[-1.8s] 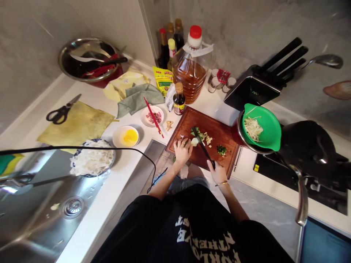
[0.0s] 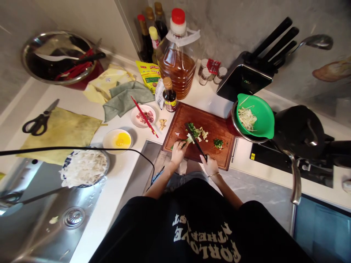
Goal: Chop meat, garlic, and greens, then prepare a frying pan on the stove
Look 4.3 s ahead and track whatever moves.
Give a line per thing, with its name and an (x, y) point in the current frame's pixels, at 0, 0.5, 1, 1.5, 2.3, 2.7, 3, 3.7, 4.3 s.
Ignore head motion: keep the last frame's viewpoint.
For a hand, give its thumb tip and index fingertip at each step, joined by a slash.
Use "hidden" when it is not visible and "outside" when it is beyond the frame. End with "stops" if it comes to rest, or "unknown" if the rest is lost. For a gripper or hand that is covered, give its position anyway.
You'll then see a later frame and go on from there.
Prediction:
bok choy with white stem: (185, 142) (185, 139) (188, 139) (186, 141) (187, 140) (189, 137) (188, 139) (190, 137) (189, 136)
right hand: (201, 156)/(204, 158) (203, 159)/(208, 161) (204, 158)/(208, 162) (198, 154)/(202, 157) (200, 155)/(203, 158) (205, 160)/(209, 164) (200, 155)/(203, 159) (202, 159)/(207, 162) (204, 161)/(208, 165)

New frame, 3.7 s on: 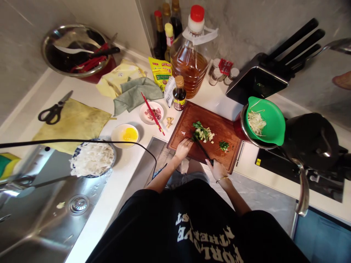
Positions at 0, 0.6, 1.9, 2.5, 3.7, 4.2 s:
black cleaver: (202, 148) (203, 151) hidden (304, 147) (306, 129) (304, 129)
bok choy with white stem: (195, 137) (194, 136) (201, 130) stops
left hand: (190, 144)/(193, 143) (187, 144)/(189, 141) (208, 124)/(213, 121) (266, 122)/(267, 125) (251, 125)/(254, 120) (251, 126)/(253, 121)

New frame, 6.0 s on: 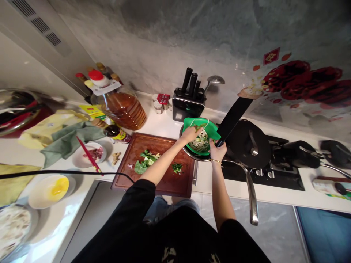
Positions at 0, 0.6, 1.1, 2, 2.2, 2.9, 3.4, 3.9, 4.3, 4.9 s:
black cleaver: (233, 119) (186, 121) (143, 179) (149, 172) (151, 174) (154, 180) (153, 176) (153, 179) (150, 175) (153, 179)
green bok choy leaf: (200, 129) (147, 152) (105, 187) (138, 170) (138, 170) (141, 170) (143, 170) (143, 171) (141, 175) (142, 175)
left hand: (203, 128)/(200, 132) (153, 154)/(153, 164) (110, 188)/(115, 187) (142, 186)/(144, 182) (139, 182)/(141, 175) (141, 179)/(143, 175) (141, 182)/(145, 178) (140, 184)/(144, 177) (140, 187)/(144, 178) (140, 186)/(145, 178)
right hand: (211, 138)/(214, 141) (180, 151)/(180, 153) (152, 194)/(159, 198) (154, 189)/(161, 193) (156, 191)/(163, 194) (158, 196)/(165, 199) (157, 189)/(165, 189) (159, 196)/(167, 198) (155, 189)/(163, 190) (158, 194)/(166, 195)

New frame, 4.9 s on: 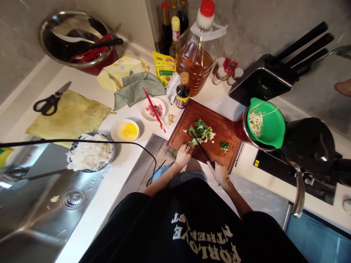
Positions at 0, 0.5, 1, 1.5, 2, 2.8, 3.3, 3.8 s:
black cleaver: (202, 148) (201, 142) (200, 146) (202, 148) (197, 139) (197, 144) (201, 149) (198, 142)
right hand: (208, 162)/(212, 166) (207, 159)/(211, 163) (204, 158)/(208, 162) (209, 163)/(213, 166) (203, 154)/(205, 157) (201, 156)/(205, 160) (207, 164)/(210, 167) (201, 158)/(203, 162)

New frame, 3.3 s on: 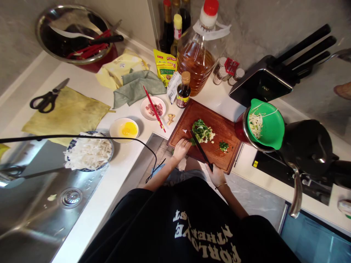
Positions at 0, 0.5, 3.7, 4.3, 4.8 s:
black cleaver: (201, 149) (198, 142) (299, 140) (300, 137) (205, 143)
green bok choy leaf: (192, 140) (192, 142) (203, 129) stops
leafy bok choy stalks: hidden hidden (255, 120) (279, 105) (182, 133)
left hand: (190, 145)/(191, 145) (189, 146)/(192, 143) (258, 118)/(255, 119) (287, 101)/(285, 98) (190, 135)/(189, 129)
right hand: (206, 165)/(209, 167) (201, 158)/(202, 162) (286, 156)/(277, 162) (286, 154)/(279, 161) (215, 159)/(213, 161)

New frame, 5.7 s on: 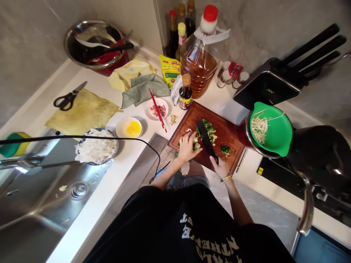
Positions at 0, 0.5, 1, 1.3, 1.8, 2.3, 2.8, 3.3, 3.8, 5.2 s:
black cleaver: (207, 140) (215, 144) (211, 144) (209, 142) (205, 150) (207, 150) (208, 149) (206, 152) (205, 151) (204, 149)
small green leaf piece: hidden hidden (186, 126) (198, 106) stops
left hand: (200, 147)/(196, 133) (200, 123)/(201, 122) (183, 127)/(183, 123) (192, 113)/(192, 108) (198, 153)/(196, 143) (190, 129)/(189, 128) (197, 109)/(199, 107) (196, 152)/(197, 150) (193, 150)/(196, 149) (193, 149)/(194, 149)
right hand: (211, 158)/(212, 162) (215, 163)/(215, 169) (213, 163)/(213, 168) (211, 162)/(213, 168) (210, 167)/(212, 171) (212, 166)/(214, 172) (212, 167)/(214, 173) (211, 163)/(212, 168) (210, 160)/(215, 164) (213, 161)/(216, 163)

